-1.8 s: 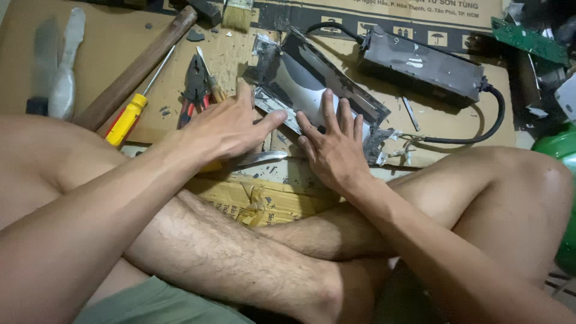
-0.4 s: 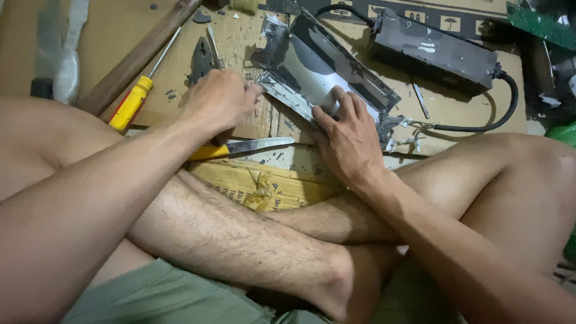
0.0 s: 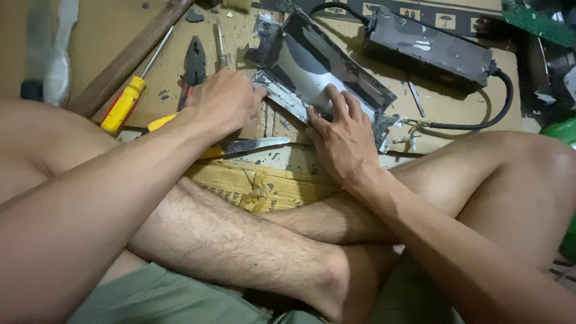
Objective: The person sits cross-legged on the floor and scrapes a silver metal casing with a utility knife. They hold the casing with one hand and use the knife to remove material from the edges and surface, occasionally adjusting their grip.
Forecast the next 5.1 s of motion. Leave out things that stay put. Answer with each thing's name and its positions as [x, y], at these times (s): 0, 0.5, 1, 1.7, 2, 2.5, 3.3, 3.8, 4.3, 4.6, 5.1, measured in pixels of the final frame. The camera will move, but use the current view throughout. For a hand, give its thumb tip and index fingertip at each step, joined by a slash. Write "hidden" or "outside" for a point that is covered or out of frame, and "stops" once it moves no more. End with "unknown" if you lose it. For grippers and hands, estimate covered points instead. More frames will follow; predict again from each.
yellow and black utility knife: [184, 115] [185, 116] [185, 123] hidden hidden hidden [183, 131] hidden hidden hidden [214, 142]
left hand: [266, 95]/[247, 107] [266, 100]/[247, 113] [267, 100]/[253, 113] [267, 103]/[253, 116] [262, 91]/[249, 99] [266, 102]/[254, 114] [266, 103]/[253, 118] [268, 106]/[259, 118] [266, 103]/[257, 114] [267, 102]/[258, 110] [255, 99]/[249, 120]

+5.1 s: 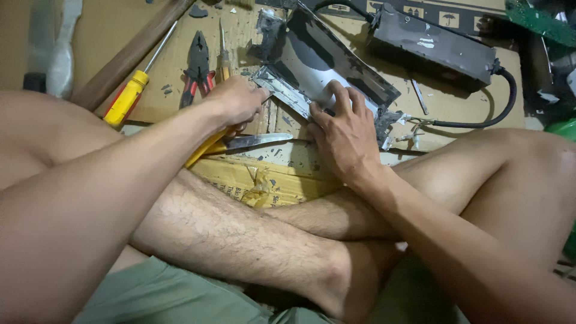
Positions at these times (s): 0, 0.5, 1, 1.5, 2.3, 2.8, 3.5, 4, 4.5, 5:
yellow and black utility knife: [216, 138] [201, 130] [183, 122] [214, 137] hidden hidden hidden hidden [209, 149] [201, 128]
left hand: [257, 95]/[251, 116] [261, 100]/[255, 116] [267, 98]/[253, 110] [266, 102]/[257, 118] [267, 101]/[257, 111] [269, 103]/[259, 113] [267, 105]/[259, 118] [258, 97]/[251, 108] [257, 79]/[249, 102] [255, 84]/[245, 109]

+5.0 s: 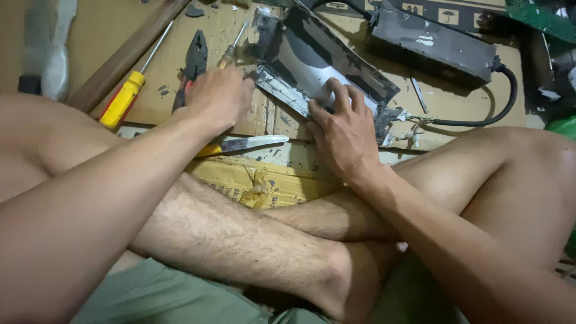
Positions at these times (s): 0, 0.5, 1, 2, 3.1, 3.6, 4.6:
yellow and black utility knife: [199, 140] [193, 127] stops
yellow-handled knife with long steel blade: [228, 146] [228, 146] [253, 136] [265, 132] [265, 128] [262, 125] [221, 120]
left hand: [252, 84]/[243, 109] [255, 157]/[249, 141] [259, 145]/[263, 148] [284, 133]/[275, 142] [280, 130]/[271, 144] [277, 121]/[267, 136] [276, 104]/[261, 118]
right hand: [309, 124]/[313, 108] [311, 124]/[310, 116] [318, 134]/[317, 117] [317, 129]/[317, 116] [316, 127]/[319, 125] stops

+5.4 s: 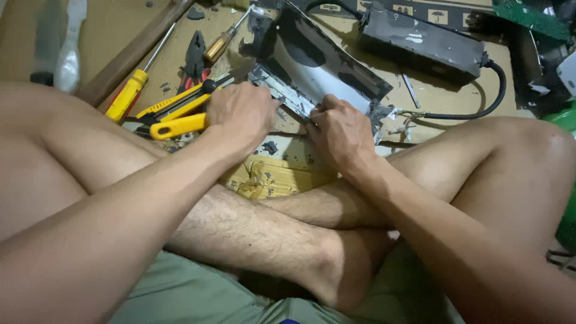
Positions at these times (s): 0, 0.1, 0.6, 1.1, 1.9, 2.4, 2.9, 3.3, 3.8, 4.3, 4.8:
silver metal casing: [315, 72] [313, 73] [317, 72] [315, 71] [316, 72] [328, 67] [338, 76] [332, 85] stops
yellow-handled knife with long steel blade: [216, 119] [219, 122] [220, 119] [221, 124] [223, 124] [208, 115] [202, 106] [197, 109] [197, 108] [196, 108] [199, 114]
left hand: [270, 107]/[254, 118] [276, 114]/[259, 125] [268, 115]/[258, 126] [274, 113]/[255, 125] [272, 108]/[261, 118] [253, 110]/[249, 123] [253, 90]/[247, 100] [251, 96]/[243, 104] [255, 106]/[244, 114] stops
right hand: [307, 117]/[319, 123] [305, 122]/[317, 127] [309, 123]/[320, 130] [309, 123]/[317, 125] [309, 119]/[314, 122] [329, 113]/[336, 124] [316, 111]/[304, 90] [312, 117]/[301, 114] [306, 112]/[303, 118] [308, 113]/[302, 117] [306, 116]/[305, 121]

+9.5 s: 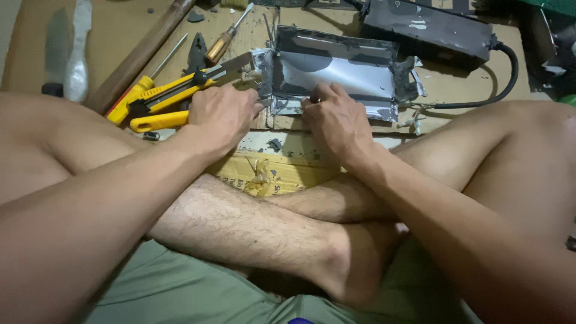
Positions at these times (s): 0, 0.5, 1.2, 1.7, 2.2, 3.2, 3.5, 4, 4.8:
yellow-handled knife with long steel blade: [198, 116] [200, 119] [203, 120] [207, 109] [202, 120] [203, 112] [205, 104] stops
left hand: [253, 108]/[243, 109] [256, 116]/[248, 118] [255, 119]/[245, 125] [248, 113]/[243, 120] [255, 112]/[245, 120] [252, 115]/[241, 125] [247, 103]/[241, 111] [253, 101]/[247, 110] [250, 98]/[247, 103]

